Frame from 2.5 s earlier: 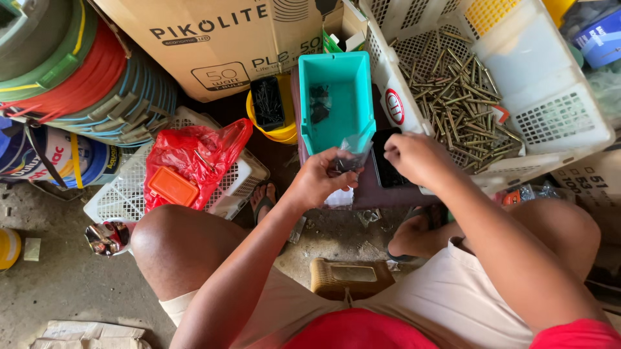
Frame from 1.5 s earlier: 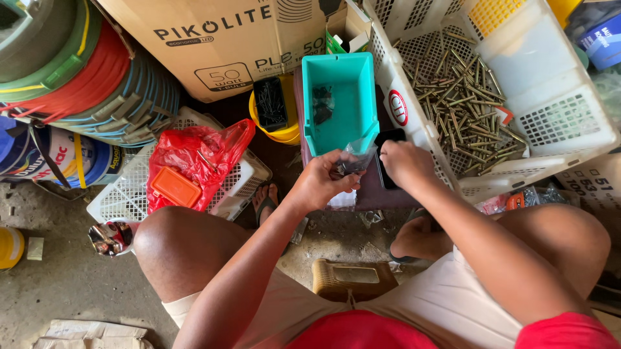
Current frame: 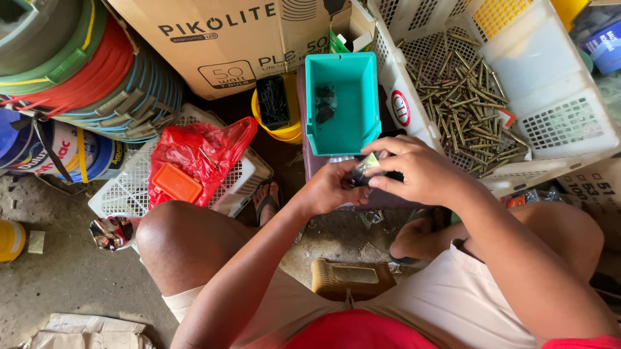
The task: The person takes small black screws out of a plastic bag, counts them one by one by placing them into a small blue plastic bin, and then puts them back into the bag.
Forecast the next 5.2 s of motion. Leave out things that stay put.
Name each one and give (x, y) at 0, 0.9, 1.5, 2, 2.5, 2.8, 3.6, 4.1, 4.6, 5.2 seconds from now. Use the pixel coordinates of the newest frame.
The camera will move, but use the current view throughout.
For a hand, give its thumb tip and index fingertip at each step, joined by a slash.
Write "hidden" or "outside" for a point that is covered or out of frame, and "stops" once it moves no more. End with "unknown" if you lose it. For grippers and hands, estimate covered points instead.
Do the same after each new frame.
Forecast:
clear plastic bag of black screws: (363, 171) (362, 177) (362, 174) (353, 163) (351, 161) (353, 162) (354, 162) (353, 163) (360, 166) (366, 171)
pinch of small black screws: hidden hidden hidden hidden hidden hidden hidden hidden (394, 137) (385, 167)
left hand: (365, 193)/(371, 176) (367, 196)/(374, 177) (368, 192)/(374, 178) (356, 176)/(361, 159) (354, 178)/(359, 159) (355, 177)/(360, 158) (356, 178)/(360, 160) (356, 178)/(361, 158) (361, 182)/(364, 164) (367, 189)/(372, 177)
right hand: (368, 181)/(369, 178) (373, 170)/(375, 175) (370, 175)/(365, 174) (391, 159)/(393, 162) (391, 160)/(395, 168) (395, 160)/(396, 169) (394, 170)/(392, 168) (389, 159)/(390, 163) (405, 132)/(399, 134) (390, 162)/(388, 162)

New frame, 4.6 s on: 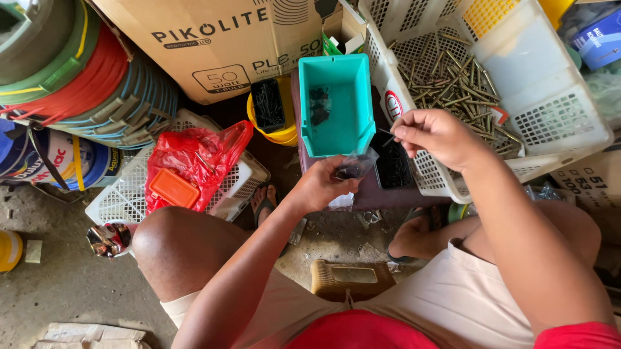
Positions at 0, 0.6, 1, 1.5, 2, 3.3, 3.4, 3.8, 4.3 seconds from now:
clear plastic bag of black screws: (355, 167) (361, 172) (362, 175) (363, 174) (360, 177) (361, 160) (357, 160) (347, 157) (347, 158)
pinch of small black screws: (388, 137) (380, 167) hidden hidden hidden hidden hidden hidden hidden
left hand: (356, 183)/(360, 165) (362, 189)/(367, 177) (363, 191)/(367, 178) (362, 189)/(367, 175) (362, 188)/(368, 172) (359, 177)/(363, 163) (355, 173)/(360, 160) (350, 173)/(355, 154) (330, 159)/(352, 150)
right hand: (398, 132)/(393, 134) (384, 162)/(382, 162) (383, 170)/(382, 168) (390, 164)/(384, 162) (376, 172)/(371, 169) (391, 135)/(388, 137) (389, 142)/(387, 142) (391, 170)/(388, 172) (390, 167)/(396, 178)

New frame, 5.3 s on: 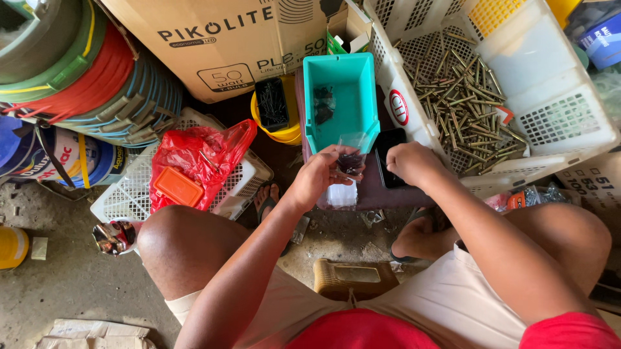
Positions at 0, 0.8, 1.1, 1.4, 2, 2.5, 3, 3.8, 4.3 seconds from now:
clear plastic bag of black screws: (351, 158) (361, 175) (363, 172) (372, 180) (369, 189) (369, 185) (354, 163) (354, 166) (360, 172)
pinch of small black screws: hidden (371, 147) (382, 153) (395, 184) hidden hidden hidden hidden hidden
left hand: (336, 153)/(356, 151) (352, 172)/(369, 165) (351, 173)/(367, 165) (358, 191)/(370, 186) (354, 193)/(376, 189) (355, 192)/(377, 182) (340, 173)/(357, 156) (341, 175)/(357, 158) (348, 182)/(366, 167)
right hand: (393, 159)/(393, 169) (377, 152)/(376, 150) (393, 152)/(387, 153) (407, 182)/(402, 180) (398, 183)/(389, 185) (389, 197)/(376, 190) (391, 157)/(389, 154) (399, 169)/(403, 171) (400, 166)/(404, 178)

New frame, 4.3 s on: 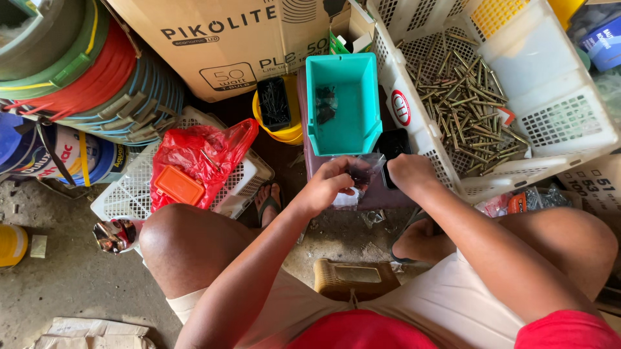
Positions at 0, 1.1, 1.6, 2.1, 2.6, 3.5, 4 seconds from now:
clear plastic bag of black screws: (362, 172) (366, 171) (366, 172) (369, 174) (373, 178) (363, 172) (368, 177)
pinch of small black screws: hidden (392, 133) (376, 159) (385, 164) hidden hidden hidden
left hand: (350, 182)/(368, 166) (352, 182)/(370, 166) (356, 183)/(374, 168) (358, 182)/(376, 165) (362, 188)/(376, 174) (361, 164)/(366, 150) (355, 163)/(359, 158)
right hand: (402, 167)/(405, 178) (398, 140)/(397, 138) (383, 165)/(380, 162) (395, 161)/(393, 162) (394, 174)/(395, 177) (373, 162)/(372, 158) (377, 155)/(373, 153)

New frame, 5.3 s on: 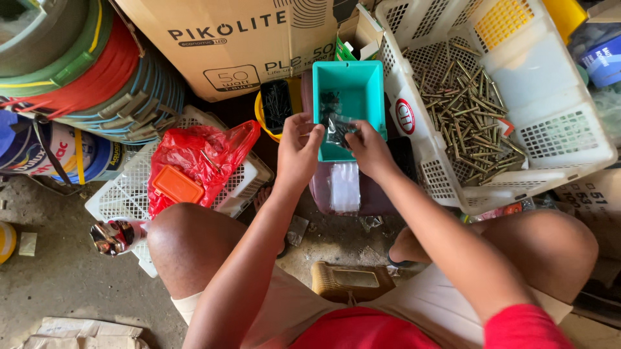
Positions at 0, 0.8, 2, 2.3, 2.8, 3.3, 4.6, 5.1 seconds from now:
clear plastic bag of black screws: (340, 131) (327, 126) (315, 110) stops
small clear zip bag: hidden hidden (331, 172) (338, 154) (357, 136) (352, 143) (347, 148) (346, 150)
left hand: (320, 127)/(310, 117) (316, 132)/(310, 119) (307, 122)/(310, 119) (329, 158)/(335, 121) (361, 149)/(352, 146) (349, 139)/(353, 143) (353, 147)/(346, 146) (345, 139)/(351, 146)
right hand: (346, 136)/(346, 128) (335, 128)/(343, 117) (334, 169)/(339, 169) (345, 152)/(345, 154) (373, 136)/(369, 138) (383, 144)/(382, 144) (391, 154)/(392, 160) (389, 155)/(389, 161)

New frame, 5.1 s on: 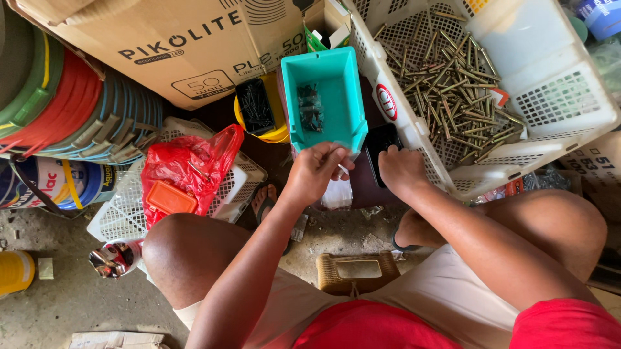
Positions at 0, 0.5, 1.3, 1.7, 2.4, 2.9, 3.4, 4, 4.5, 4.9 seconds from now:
small clear zip bag: (343, 161) (339, 152) (348, 162) (346, 158) (343, 154) (347, 158) (351, 162) (351, 164) (353, 171) (353, 170)
pinch of small black screws: hidden hidden hidden hidden hidden hidden (375, 142) (365, 150) (359, 160) (355, 159)
left hand: (342, 149)/(349, 156) (344, 147)/(343, 150) (353, 158)/(350, 153) (343, 148)/(350, 159) (342, 147)/(350, 164) (349, 154)/(354, 155) (356, 164)/(355, 159) (356, 166)/(352, 159) (360, 170)/(355, 168) (359, 167)/(354, 171)
right hand: (391, 159)/(392, 165) (390, 157)/(391, 163) (387, 155)/(389, 158) (386, 155)/(385, 157) (387, 153)/(390, 157) (381, 151)/(384, 148) (387, 135)/(383, 136) (372, 149)/(367, 140) (366, 158)/(357, 154) (367, 158)/(364, 155)

